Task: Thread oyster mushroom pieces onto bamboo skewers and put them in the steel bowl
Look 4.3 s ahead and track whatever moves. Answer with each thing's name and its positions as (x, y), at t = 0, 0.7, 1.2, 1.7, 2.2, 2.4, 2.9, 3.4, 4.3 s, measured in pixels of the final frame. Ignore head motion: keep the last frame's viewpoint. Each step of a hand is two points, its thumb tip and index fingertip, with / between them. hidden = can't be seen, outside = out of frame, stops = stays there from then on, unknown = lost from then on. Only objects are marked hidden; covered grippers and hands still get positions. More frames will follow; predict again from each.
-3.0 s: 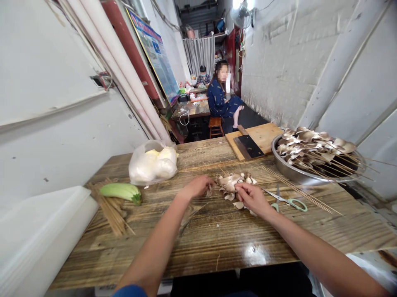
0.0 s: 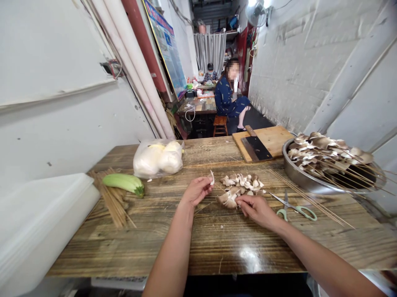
bamboo skewer with oyster mushrooms: (230, 199) (230, 197) (231, 197) (231, 196) (231, 197) (230, 197) (230, 197) (250, 171) (237, 184)
oyster mushroom piece: (212, 178) (214, 176) (214, 176) (214, 174) (217, 177) (217, 177) (225, 187) hidden hidden
left hand: (213, 179)/(211, 181) (213, 182)/(212, 180) (215, 183)/(214, 179) (214, 181)/(211, 179) (216, 183)/(214, 180) (217, 184)/(215, 184) (225, 192)/(223, 190) (215, 182)/(214, 180) (216, 176)/(213, 172)
right hand: (238, 202)/(236, 209) (239, 201)/(238, 210) (239, 200)/(240, 209) (239, 200)/(240, 210) (239, 201)/(240, 210) (239, 201)/(240, 211) (238, 201)/(239, 212) (257, 179)/(254, 183) (245, 192)/(243, 201)

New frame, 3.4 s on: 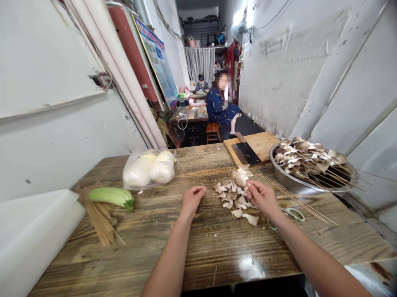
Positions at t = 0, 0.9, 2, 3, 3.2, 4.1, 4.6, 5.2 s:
bamboo skewer with oyster mushrooms: (240, 177) (228, 190) (223, 200) (225, 200) (224, 199) (223, 196) (244, 172) (239, 178)
oyster mushroom piece: hidden (206, 181) (207, 185) (210, 185) (211, 184) (216, 188) hidden hidden
left hand: (208, 190)/(207, 188) (208, 184)/(205, 180) (208, 185)/(205, 184) (209, 186)/(207, 186) (210, 187)/(208, 185) (213, 186)/(215, 187) (219, 193)/(219, 187) (227, 193)/(228, 191)
right hand: (246, 184)/(244, 188) (236, 198)/(235, 207) (231, 205)/(231, 212) (233, 204)/(231, 211) (233, 204)/(231, 211) (232, 201)/(232, 210) (250, 181)/(247, 183) (246, 186)/(244, 194)

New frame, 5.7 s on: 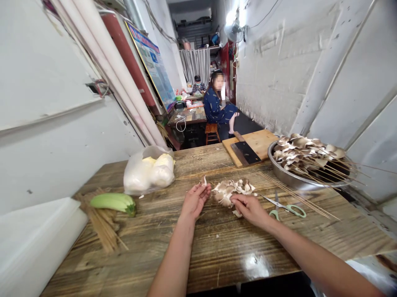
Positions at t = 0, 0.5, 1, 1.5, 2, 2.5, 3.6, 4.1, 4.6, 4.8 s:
bamboo skewer with oyster mushrooms: (224, 194) (223, 196) (223, 196) (223, 196) (223, 196) (223, 196) (241, 171) (235, 178) (224, 193) (224, 194)
oyster mushroom piece: hidden hidden hidden hidden hidden hidden (217, 187) (218, 184) (205, 185) (205, 183)
left hand: (206, 186)/(204, 186) (209, 187)/(206, 185) (208, 186)/(206, 184) (209, 186)/(207, 186) (210, 186)/(207, 185) (210, 188)/(210, 186) (213, 191)/(212, 188) (220, 187)/(217, 187) (207, 186)/(204, 184) (206, 186)/(205, 181)
right hand: (233, 201)/(231, 207) (231, 203)/(230, 210) (231, 203)/(230, 209) (231, 203)/(231, 211) (231, 203)/(234, 213) (231, 203)/(231, 212) (248, 181)/(246, 188) (243, 187)/(241, 194) (234, 200)/(240, 210) (234, 200)/(240, 210)

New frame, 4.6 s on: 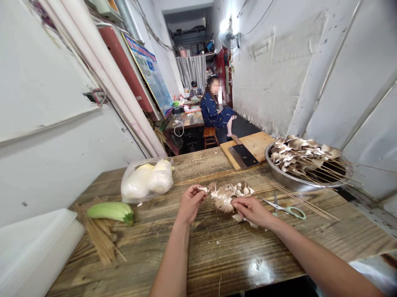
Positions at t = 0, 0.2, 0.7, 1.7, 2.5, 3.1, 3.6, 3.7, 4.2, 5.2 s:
bamboo skewer with oyster mushrooms: (223, 198) (223, 199) (223, 198) (230, 186) (238, 175) (231, 185) (226, 193) (225, 196) (226, 192) (222, 199)
oyster mushroom piece: hidden hidden hidden hidden (222, 200) (219, 198) (212, 190) (209, 188) hidden hidden
left hand: (205, 192)/(203, 189) (205, 191)/(203, 187) (205, 191)/(203, 189) (218, 201)/(216, 197) (215, 202)/(216, 196) (224, 204)/(223, 197) (210, 191)/(210, 188) (206, 190)/(207, 186) (212, 198)/(215, 195) (215, 191)/(214, 193)
right hand: (233, 204)/(239, 214) (233, 204)/(239, 215) (233, 204)/(237, 215) (239, 194)/(238, 202) (246, 185)/(245, 192) (241, 191)/(244, 201) (236, 199)/(238, 207) (236, 201)/(237, 209) (235, 199)/(234, 204) (232, 206)/(230, 210)

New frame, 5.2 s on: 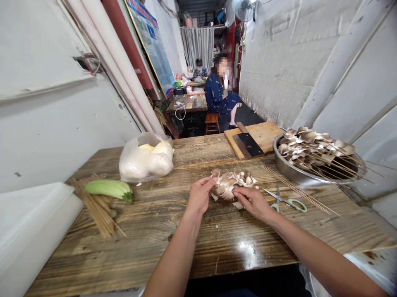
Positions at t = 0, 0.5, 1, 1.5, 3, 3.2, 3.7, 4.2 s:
bamboo skewer with oyster mushrooms: (225, 186) (225, 187) (235, 176) (231, 181) (227, 185) (227, 185) (227, 186) (233, 176)
oyster mushroom piece: hidden hidden (212, 187) (212, 187) (210, 175) (211, 176) (214, 178) hidden
left hand: (219, 178)/(217, 179) (222, 181)/(219, 182) (209, 184)/(209, 179) (212, 191)/(215, 186) (209, 176)/(209, 173) (210, 177)/(210, 174) (215, 180)/(215, 176) (214, 175)/(213, 170)
right hand: (235, 194)/(232, 198) (235, 195)/(233, 200) (243, 183)/(241, 189) (240, 186)/(241, 194) (236, 192)/(239, 201) (236, 192)/(241, 202) (235, 192)/(238, 202) (241, 182)/(239, 189)

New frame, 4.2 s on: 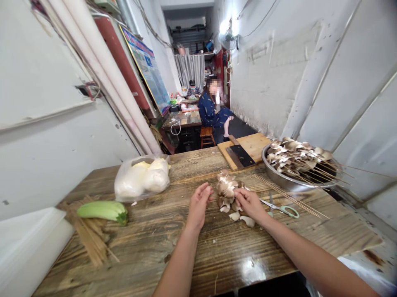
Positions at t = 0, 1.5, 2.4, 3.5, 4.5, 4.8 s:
bamboo skewer with oyster mushrooms: (226, 187) (222, 192) (288, 162) (284, 146) (288, 146) (288, 146)
bare bamboo skewer: hidden hidden hidden hidden (271, 185) (249, 170)
left hand: (208, 188)/(207, 184) (204, 186)/(209, 186) (207, 191)/(206, 188) (210, 194)/(207, 190) stops
right hand: (234, 193)/(233, 200) (232, 198)/(229, 203) (299, 171)/(304, 183) (294, 152)/(300, 154) (291, 200)/(291, 203) (262, 196)/(262, 198)

